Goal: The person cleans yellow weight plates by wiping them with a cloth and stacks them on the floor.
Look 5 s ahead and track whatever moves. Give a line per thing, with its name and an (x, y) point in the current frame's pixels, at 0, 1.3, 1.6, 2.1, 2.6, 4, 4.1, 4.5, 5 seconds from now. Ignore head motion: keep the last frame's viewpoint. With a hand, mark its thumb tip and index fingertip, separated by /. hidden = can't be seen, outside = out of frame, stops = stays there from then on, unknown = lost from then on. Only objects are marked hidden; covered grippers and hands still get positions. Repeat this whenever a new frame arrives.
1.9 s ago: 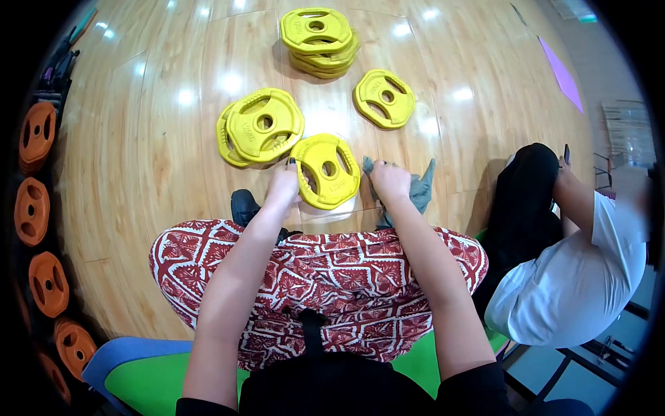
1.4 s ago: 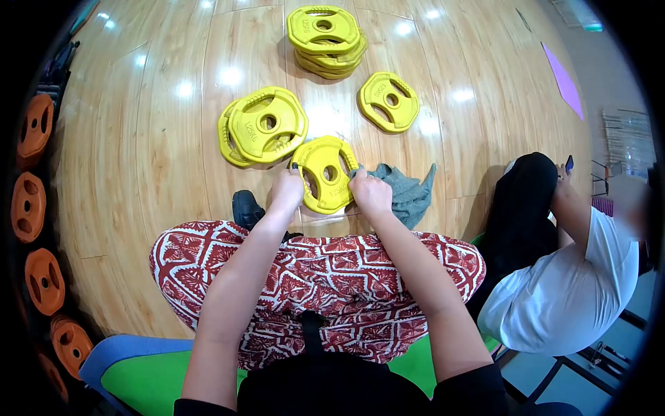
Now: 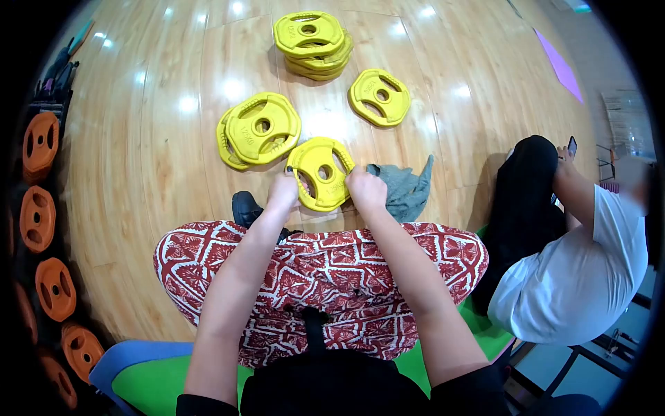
yellow weight plate: (323, 174) (324, 173) (323, 173) (329, 166) (343, 163) (333, 171) (331, 178) (327, 177) (332, 174)
gray-green cloth: (402, 189) (403, 183) (401, 188) (405, 184) (405, 192) (396, 183) (384, 176) (382, 175) (388, 175)
left hand: (291, 169)/(302, 178) (293, 169)/(303, 177) (303, 174)/(306, 176) (308, 174)/(304, 164) (314, 184)/(320, 164) (334, 196)/(326, 166) (329, 203)/(320, 172) (327, 199)/(316, 176) (325, 200)/(315, 182)
right hand: (354, 175)/(358, 179) (376, 143)/(379, 152) (351, 174)/(357, 179) (383, 143)/(384, 154) (380, 144)/(389, 140) (345, 124)/(349, 129) (309, 147)/(319, 148) (314, 144)/(321, 145) (336, 137)/(340, 140)

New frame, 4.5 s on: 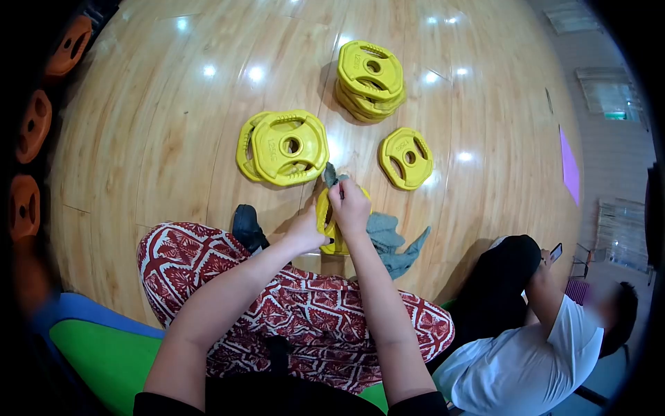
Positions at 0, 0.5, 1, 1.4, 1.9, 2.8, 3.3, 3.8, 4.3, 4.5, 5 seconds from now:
gray-green cloth: (388, 239) (392, 241) (395, 242) (394, 242) (385, 242) (375, 241) (399, 251) (393, 244) (395, 247) (399, 246) (392, 246)
left hand: (327, 242)/(323, 215) (324, 241)/(319, 219) (325, 240)/(319, 217) (323, 239)/(320, 214) (338, 239)/(340, 213) (344, 243)/(349, 199) (328, 245)/(332, 218) (327, 244)/(337, 209) (322, 241)/(337, 205) (320, 242)/(339, 209) (312, 239)/(329, 208)
right hand: (336, 187)/(341, 190) (359, 188)/(360, 192) (365, 195)/(363, 198) (361, 199)/(363, 205) (346, 199)/(351, 188) (357, 204)/(368, 185) (371, 209)/(387, 195) (339, 228)/(344, 224) (336, 228)/(339, 225) (364, 205)/(367, 204) (330, 227)/(333, 225)

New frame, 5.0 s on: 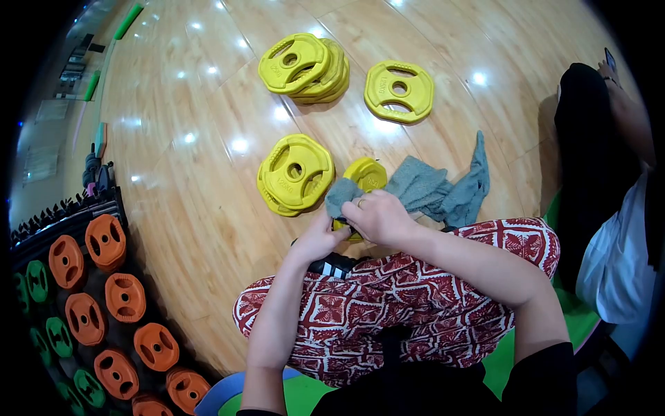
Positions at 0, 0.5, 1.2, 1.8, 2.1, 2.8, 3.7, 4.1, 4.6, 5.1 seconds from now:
yellow weight plate: (361, 191) (356, 200) (358, 197) (357, 196) (358, 195) (360, 187) (361, 215) (352, 209) (294, 166) (284, 173)
left hand: (350, 234)/(349, 196) (354, 232)/(349, 192) (359, 228)/(348, 187) (356, 232)/(352, 193) (357, 232)/(351, 188) (353, 233)/(348, 186) (358, 220)/(355, 225) (340, 208)/(337, 197) (281, 183)/(274, 176) (274, 193)/(272, 190)
right hand: (349, 216)/(351, 213) (358, 197)/(358, 191) (349, 204)/(357, 195) (343, 200)/(355, 190) (344, 201)/(357, 193) (346, 210)/(351, 204) (362, 185)/(365, 183) (379, 185)/(383, 183) (375, 156)/(384, 159) (371, 165)/(381, 167)

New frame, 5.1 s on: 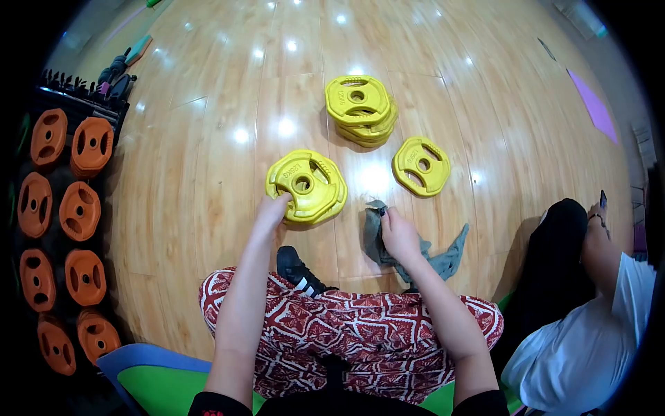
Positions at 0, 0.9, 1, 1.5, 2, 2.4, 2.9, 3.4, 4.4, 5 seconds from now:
yellow weight plate: (422, 165) (422, 165) (420, 166) (419, 164) (403, 196) (370, 232) (373, 231) (375, 241) (367, 253) (372, 241)
gray-green cloth: (409, 248) (426, 233) (424, 234) (426, 231) (421, 238) (415, 248) (418, 244) (424, 255) (416, 239) (425, 252)
left hand: (291, 197)/(286, 193) (348, 245)/(346, 228) (346, 245)/(344, 229) (345, 240)/(340, 236) (353, 227)/(344, 223) (357, 239)/(358, 231) (363, 248)/(358, 234) (366, 259)/(366, 243) (365, 263)/(360, 249) (366, 256)/(357, 248)
right hand: (383, 214)/(388, 220) (419, 187)/(424, 177) (416, 193)/(424, 180) (406, 191)/(423, 180) (392, 222)/(402, 215) (357, 259)/(368, 254) (403, 219)/(406, 228) (396, 213)/(402, 217) (374, 232)/(380, 236) (387, 218)/(395, 224)

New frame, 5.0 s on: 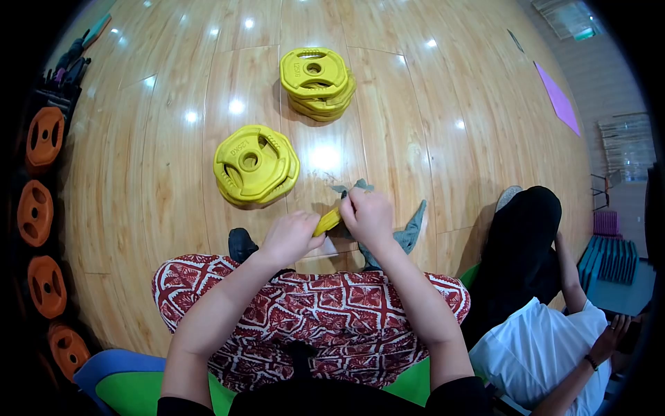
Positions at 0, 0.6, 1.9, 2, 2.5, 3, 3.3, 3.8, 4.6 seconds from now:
yellow weight plate: (328, 220) (323, 212) (312, 204) (309, 206) (308, 205) (317, 203) (315, 204) (326, 213) (325, 214)
gray-green cloth: (387, 231) (380, 219) (376, 215) (371, 213) (371, 213) (376, 221) (374, 214) (383, 217) (371, 232)
left hand: (323, 237)/(313, 228) (320, 232)/(309, 221) (302, 217)/(297, 207) (301, 216)/(295, 207) (296, 212)/(289, 206) (307, 218)/(301, 208) (305, 221)/(301, 203) (327, 232)/(323, 217) (312, 241)/(310, 215)
right hand: (345, 196)/(353, 202) (327, 210)/(337, 213) (326, 194)/(328, 193) (320, 198)/(323, 197) (329, 193)/(333, 195) (347, 179)/(349, 182) (336, 178)/(337, 184) (349, 183)/(355, 191) (354, 186)/(356, 191)

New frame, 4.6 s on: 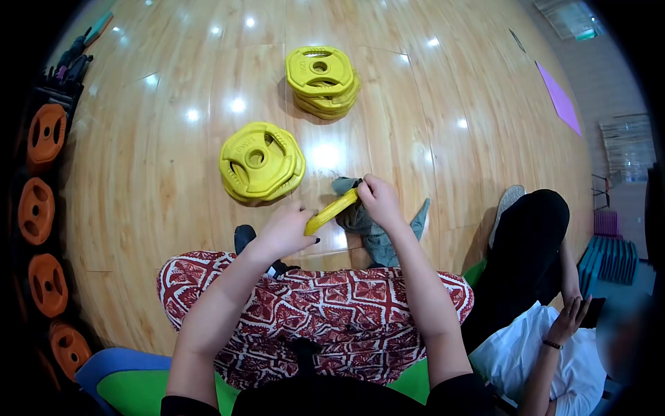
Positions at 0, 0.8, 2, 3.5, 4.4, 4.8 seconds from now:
yellow weight plate: (331, 211) hidden (317, 215) (329, 207) stops
gray-green cloth: (377, 229) (374, 216) (379, 206) (384, 210) (390, 223) (387, 215)
left hand: (318, 238)/(317, 213) (326, 227)/(311, 218) (316, 226)/(306, 214) (316, 202)/(310, 179) (310, 208)/(311, 182) (304, 193)/(305, 182)
right hand: (360, 184)/(362, 188) (324, 209)/(332, 211) (328, 203)/(335, 204) (335, 196)/(340, 198) (354, 187)/(356, 191) (348, 190)/(350, 193)

